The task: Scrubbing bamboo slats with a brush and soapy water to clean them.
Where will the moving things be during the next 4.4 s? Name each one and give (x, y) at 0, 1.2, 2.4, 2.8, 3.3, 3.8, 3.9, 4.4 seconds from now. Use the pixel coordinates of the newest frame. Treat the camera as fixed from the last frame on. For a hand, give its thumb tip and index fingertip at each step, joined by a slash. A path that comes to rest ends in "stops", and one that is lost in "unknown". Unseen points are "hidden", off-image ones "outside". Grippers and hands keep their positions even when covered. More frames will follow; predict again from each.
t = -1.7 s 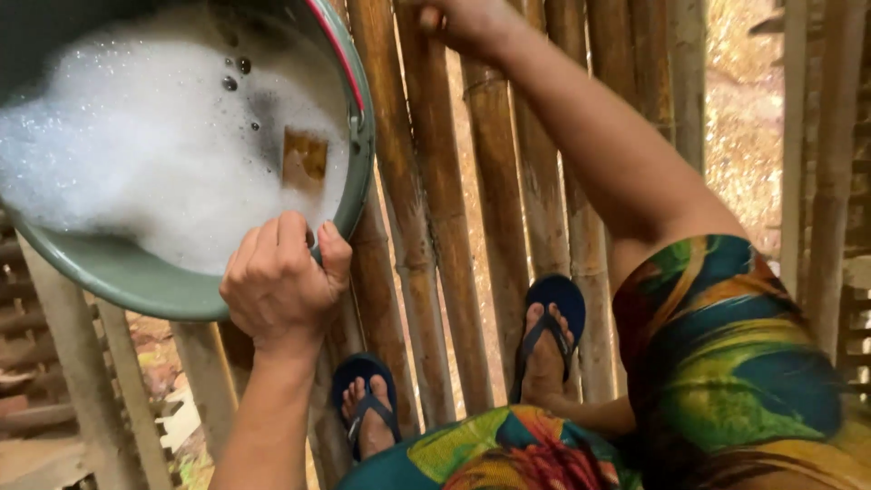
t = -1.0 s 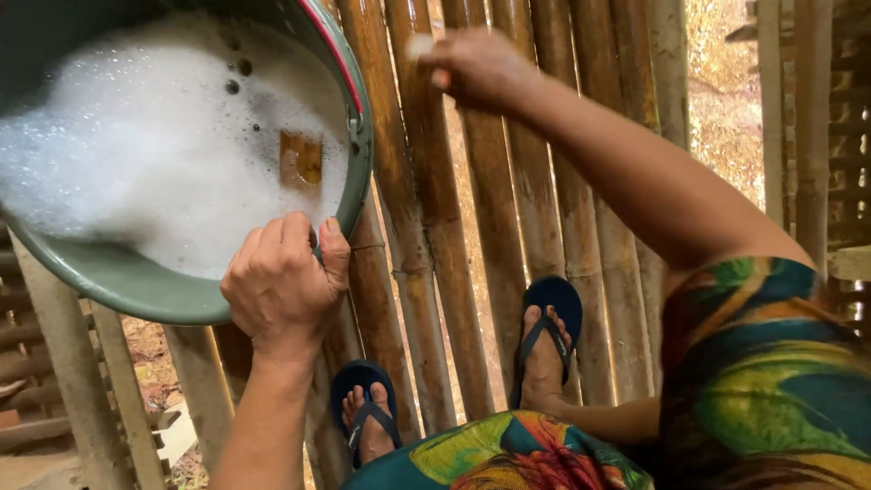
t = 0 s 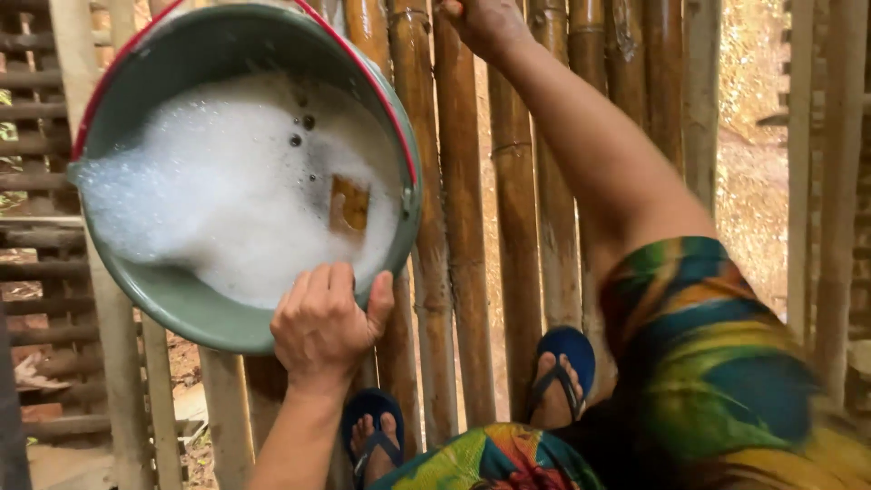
wooden-handled brush: hidden (524, 118) (520, 165) (502, 166) (463, 167) (559, 122) (562, 156) (541, 122)
left hand: (383, 274)/(346, 299) (401, 282)/(351, 301) (400, 283)/(369, 292) (390, 277)/(357, 304) (389, 285)/(362, 296) (380, 303)/(372, 270) (379, 302)/(378, 258) (387, 303)/(383, 255)

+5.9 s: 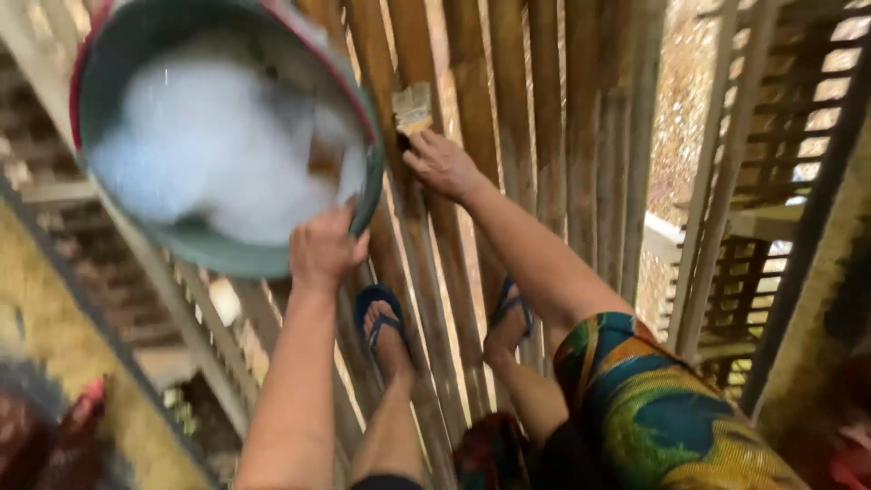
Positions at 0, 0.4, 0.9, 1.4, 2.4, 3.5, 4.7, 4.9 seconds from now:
green bucket with red handle: (229, 129) (232, 129) (229, 146) (251, 182) (286, 192) (276, 178) (275, 202) (296, 236)
wooden-handled brush: (414, 117) (437, 240) (477, 161) (522, 199) (571, 165) (547, 140) (548, 147) (550, 157)
left hand: (372, 226)/(354, 206) (370, 223)/(355, 199) (369, 218)/(355, 198) (380, 204)/(342, 214) (361, 188)/(318, 202) (313, 233)/(318, 214) (302, 295)/(288, 282) (315, 333)/(315, 317)
right hand: (410, 165)/(410, 157) (452, 281)/(443, 268) (474, 191)/(472, 188) (531, 223)/(526, 216) (578, 173)/(571, 167) (557, 154)/(537, 149) (549, 162)/(542, 164) (554, 168)/(539, 164)

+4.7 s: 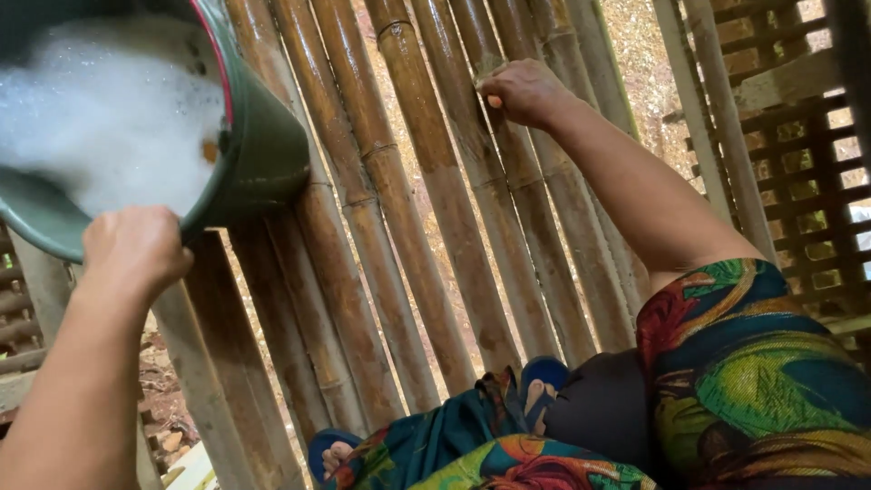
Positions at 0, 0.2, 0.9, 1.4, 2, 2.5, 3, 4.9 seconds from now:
green bucket with red handle: (133, 112) (147, 142) (154, 169) (158, 210) (147, 210) (141, 217) (152, 202) (157, 192)
wooden-handled brush: (487, 79) (491, 85) (494, 107) (331, 79) (194, 156) (441, 95) (500, 204) (518, 47)
left hand: (179, 252)/(169, 241) (183, 296)/(195, 283) (267, 182)/(244, 203) (286, 244)/(261, 278) (286, 244)/(267, 288) (278, 216)/(263, 271) (273, 201)/(260, 274) (278, 198)/(253, 264)
right hand: (495, 98)/(488, 103) (500, 100)/(481, 99) (499, 110)/(477, 114) (353, 99)/(344, 106) (223, 170)/(195, 166) (447, 102)/(446, 110) (508, 195)/(494, 201) (550, 59)/(535, 71)

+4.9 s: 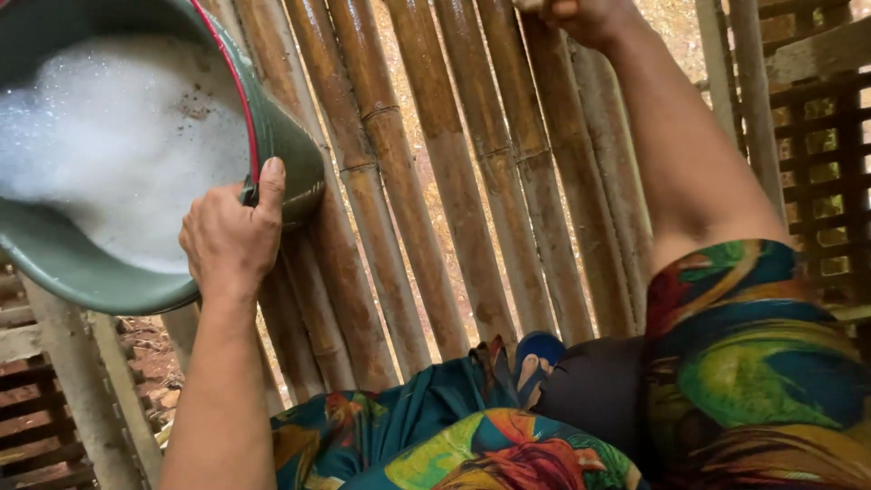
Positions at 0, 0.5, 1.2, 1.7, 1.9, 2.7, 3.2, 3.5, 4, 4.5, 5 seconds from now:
green bucket with red handle: (139, 150) (130, 156) (110, 156) (103, 166) (89, 158) (78, 153) (75, 154) (82, 157) (81, 155) (73, 159) (74, 161)
wooden-handled brush: (536, 5) (569, 98) (506, 159) (397, 31) (420, 91) (361, 130) (318, 72) (350, 159) (348, 48) (358, 171) (346, 171)
left hand: (272, 162)/(246, 233) (270, 162)/(255, 230) (268, 158)/(253, 239) (264, 147)/(260, 219) (256, 127)/(264, 199) (246, 117)/(266, 181) (248, 123)/(263, 181) (255, 126)/(271, 183) (255, 119)/(260, 188) (240, 124)/(264, 183) (242, 126)/(265, 181)
right hand: (571, 21)/(553, 34) (595, 91)/(578, 100) (529, 165)/(519, 170) (415, 55)/(404, 62) (442, 128)/(438, 124) (394, 171)/(374, 168) (346, 113)/(333, 105) (381, 197)/(365, 193) (361, 88)/(359, 85) (390, 185)/(389, 181) (364, 202)/(366, 208)

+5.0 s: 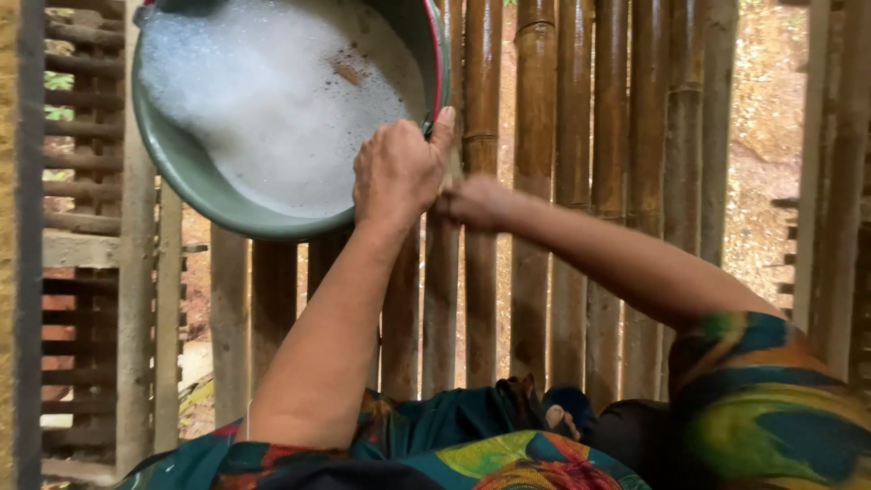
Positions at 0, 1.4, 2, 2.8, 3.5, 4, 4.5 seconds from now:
wooden-handled brush: (450, 177) (537, 74) (465, 249) (524, 224) (455, 216) (543, 123) (574, 171)
right hand: (457, 210)/(457, 216) (544, 115)/(538, 110) (484, 261)/(483, 259) (539, 251)/(533, 248) (473, 250)/(469, 245) (557, 163)/(546, 163) (590, 189)/(578, 189)

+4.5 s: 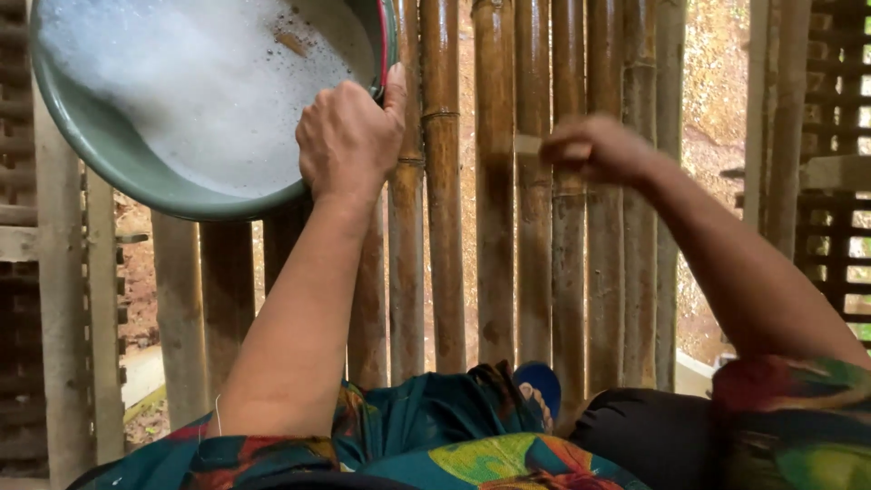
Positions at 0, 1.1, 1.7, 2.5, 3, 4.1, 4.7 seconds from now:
green bucket with red handle: (215, 73) (222, 77) (220, 55) (226, 74) (233, 110) (236, 164) (231, 157)
wooden-handled brush: (536, 146) (578, 80) (470, 113) (491, 117) (519, 150) (499, 141) (426, 217)
left hand: (399, 68)/(372, 134) (401, 70)/(371, 139) (406, 72)/(370, 132) (393, 110)/(356, 159) (390, 147)/(350, 197) (407, 176)/(360, 227) (402, 170)/(364, 219)
right hand: (552, 163)/(541, 164) (585, 114)/(578, 111) (490, 149)/(488, 145) (508, 148)/(499, 143) (544, 184)/(529, 178) (510, 164)/(510, 162) (451, 253)/(440, 250)

